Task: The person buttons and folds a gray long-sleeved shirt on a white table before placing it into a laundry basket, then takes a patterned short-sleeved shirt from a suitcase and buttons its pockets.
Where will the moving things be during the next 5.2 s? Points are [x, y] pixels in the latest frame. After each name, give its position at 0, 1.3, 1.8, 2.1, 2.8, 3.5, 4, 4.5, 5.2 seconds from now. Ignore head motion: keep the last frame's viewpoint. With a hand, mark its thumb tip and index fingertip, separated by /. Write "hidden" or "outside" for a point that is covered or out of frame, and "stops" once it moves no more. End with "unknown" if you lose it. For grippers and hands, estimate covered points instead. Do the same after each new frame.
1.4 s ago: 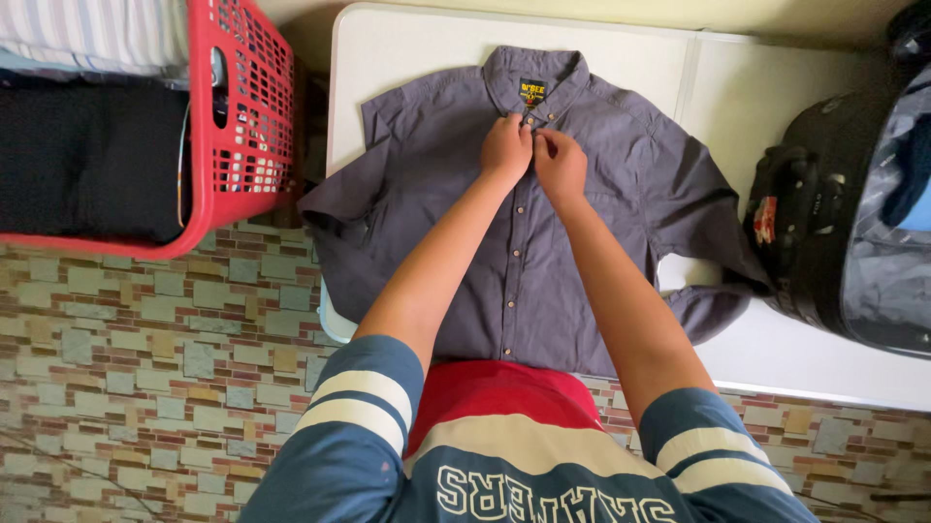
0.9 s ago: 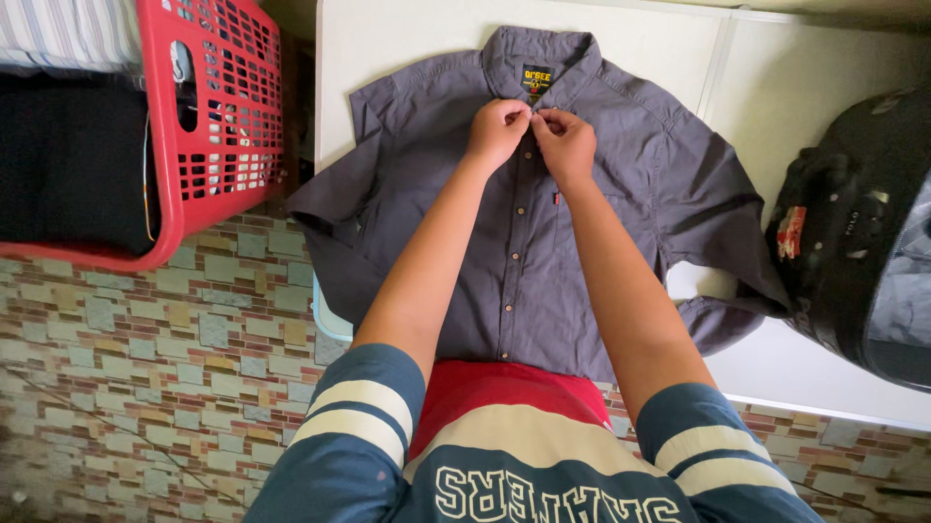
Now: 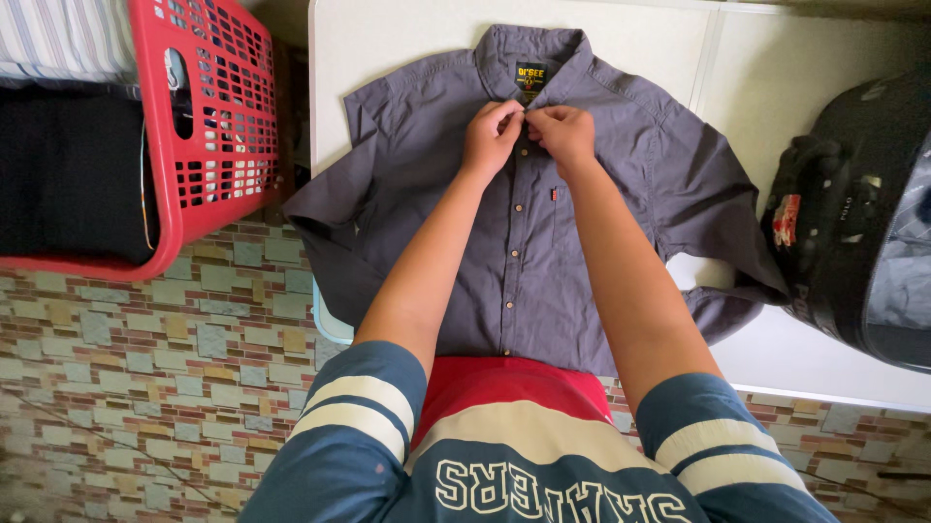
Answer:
gray long-sleeved button-up shirt: [519, 215] [516, 216] [517, 222] [519, 227] [518, 232] [519, 229] [517, 231] [514, 238] [518, 239]
left hand: [520, 114]/[519, 108] [522, 155]/[517, 140] [519, 160]/[517, 156] [521, 166]/[521, 160] [519, 190]/[523, 180] [529, 198]/[515, 181] [516, 223]/[517, 221] [511, 226]/[516, 225] [511, 237]/[517, 225]
right hand: [532, 113]/[531, 119] [550, 109]/[545, 116] [524, 165]/[525, 164] [528, 168]/[527, 170] [532, 165]/[530, 171] [542, 161]/[540, 164] [521, 238]/[527, 225] [518, 237]/[519, 237] [523, 235]/[523, 234]

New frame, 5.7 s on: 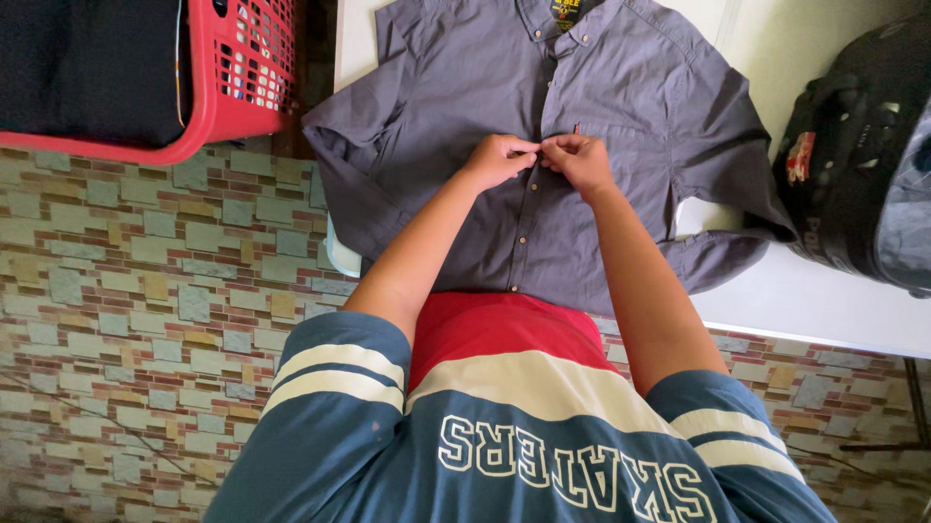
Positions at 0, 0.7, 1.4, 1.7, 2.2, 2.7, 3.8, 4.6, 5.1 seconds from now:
left hand: [534, 157]/[539, 148] [533, 151]/[535, 144] [534, 145]/[530, 148] [535, 143]/[530, 146] [531, 196]/[524, 189] [529, 193]/[526, 189] [518, 196]/[518, 190] [515, 201]/[517, 189] [516, 211]/[516, 196]
right hand: [547, 144]/[544, 146] [552, 138]/[550, 142] [546, 141]/[549, 146] [548, 140]/[550, 144] [553, 182]/[554, 166] [534, 201]/[539, 197] [526, 192]/[529, 197] [534, 198]/[540, 202] [546, 206]/[544, 199]

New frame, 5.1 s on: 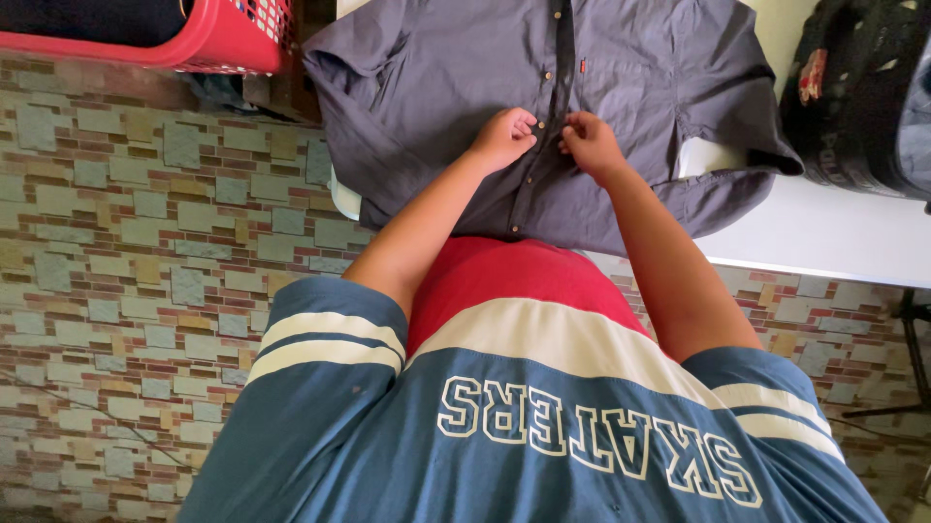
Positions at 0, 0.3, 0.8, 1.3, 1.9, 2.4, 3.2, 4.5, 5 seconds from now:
gray long-sleeved button-up shirt: [548, 87] [540, 82] [534, 69] [545, 45] [542, 50] [536, 59] [534, 49] [520, 72] [523, 71]
left hand: [533, 138]/[532, 123] [519, 155]/[514, 116] [498, 121]/[474, 72] [507, 75]/[487, 24] [523, 93]/[516, 67] [515, 98]/[513, 94] [516, 107]/[520, 99] [503, 138]/[499, 141] [501, 139]/[502, 142]
right hand: [564, 128]/[562, 123] [554, 151]/[566, 123] [565, 103]/[585, 66] [572, 56]/[592, 21] [568, 74]/[573, 68] [523, 97]/[529, 97] [522, 81]/[530, 90] [505, 143]/[509, 144] [506, 144]/[513, 145]

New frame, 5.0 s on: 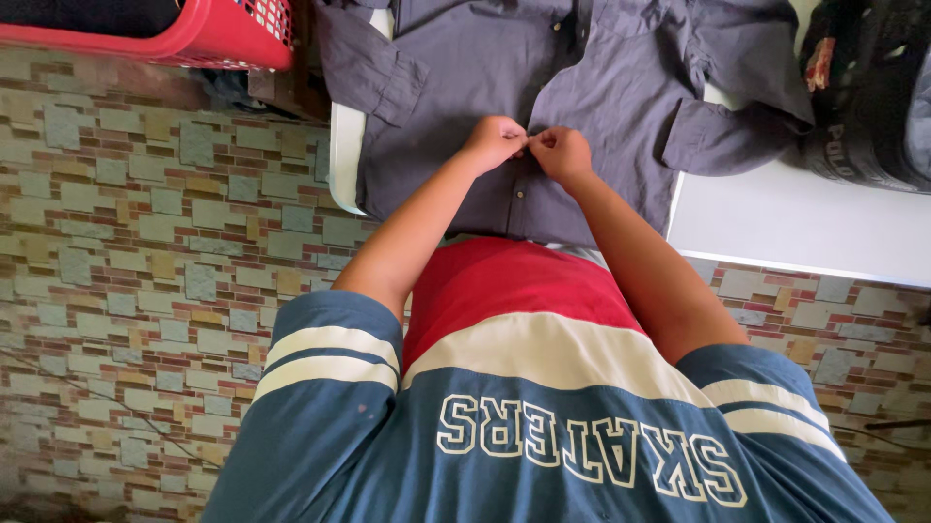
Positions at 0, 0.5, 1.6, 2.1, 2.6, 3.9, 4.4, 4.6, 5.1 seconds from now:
gray long-sleeved button-up shirt: [550, 65] [552, 63] [557, 71] [553, 64] [555, 29] [555, 37] stops
left hand: [526, 137]/[526, 140] [523, 145]/[532, 144] [518, 154]/[508, 121] [492, 134]/[477, 83] [500, 70]/[485, 21] [535, 122]/[532, 123] [534, 123]/[533, 125] [535, 127]/[536, 124] [526, 127]/[531, 122]
right hand: [532, 143]/[538, 144] [529, 148]/[541, 142] [569, 162]/[578, 137] [578, 138]/[600, 100] [586, 74]/[610, 37] [539, 133]/[548, 131] [542, 127]/[545, 132] [541, 122]/[542, 129] [547, 117]/[550, 123]

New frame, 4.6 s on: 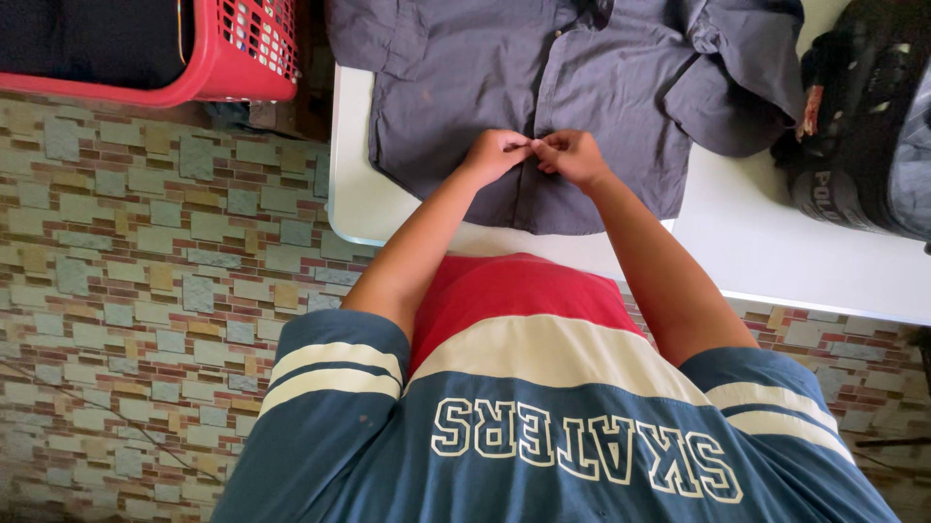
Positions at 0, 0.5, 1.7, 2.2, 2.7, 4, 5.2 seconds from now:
gray long-sleeved button-up shirt: [553, 61] [553, 67] [547, 49] [552, 20] [566, 24] [593, 47] [583, 64]
left hand: [531, 147]/[532, 144] [522, 147]/[527, 142] [537, 150]/[510, 150] [531, 152]/[500, 144] [531, 154]/[501, 139] [521, 117]/[501, 95] [535, 173]/[520, 182]
right hand: [536, 143]/[538, 149] [543, 138]/[546, 143] [538, 174]/[535, 176] [619, 77]/[633, 35] [632, 95]/[651, 56] [609, 137]/[646, 100] [613, 132]/[646, 98]

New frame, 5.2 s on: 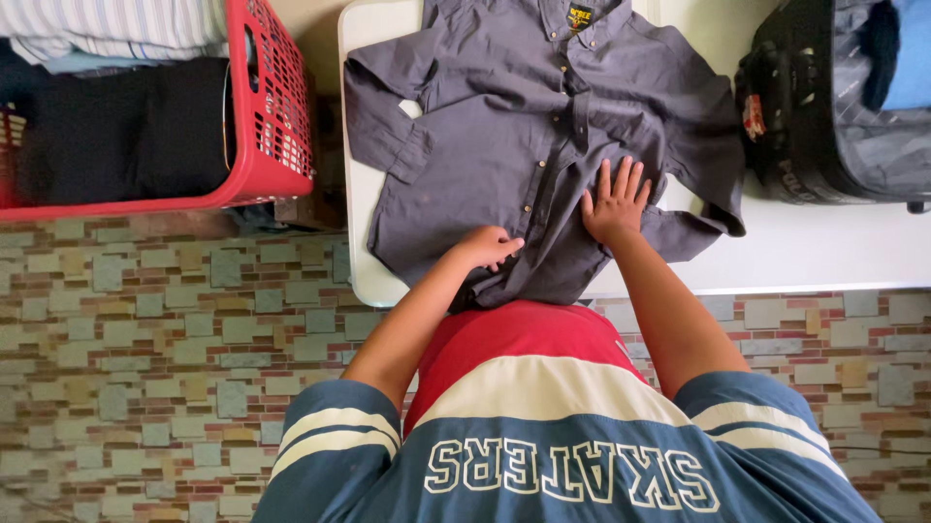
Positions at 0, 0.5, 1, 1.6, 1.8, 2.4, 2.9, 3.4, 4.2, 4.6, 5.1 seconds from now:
gray long-sleeved button-up shirt: [545, 142] [547, 151] [533, 147] [509, 135] [507, 136] [528, 157] [523, 166] [529, 163] [529, 163] [538, 154] [548, 165]
left hand: [520, 239]/[509, 249] [482, 201]/[467, 161] [461, 164]/[452, 126] [483, 207]/[454, 164] [481, 207]/[450, 166] [484, 195]/[481, 155] [463, 186]/[461, 176] [452, 181]/[443, 182] [426, 204]/[422, 200] [421, 217]/[417, 199] [420, 204]/[420, 196]
right hand: [584, 193]/[609, 160] [581, 205]/[609, 177] [564, 207]/[598, 182] [598, 130]/[604, 94] [603, 135]/[613, 102] [630, 207]/[664, 187] [624, 196]/[650, 177] [629, 154]/[640, 125] [637, 131]/[649, 104] [498, 203]/[487, 174] [506, 205]/[503, 173]

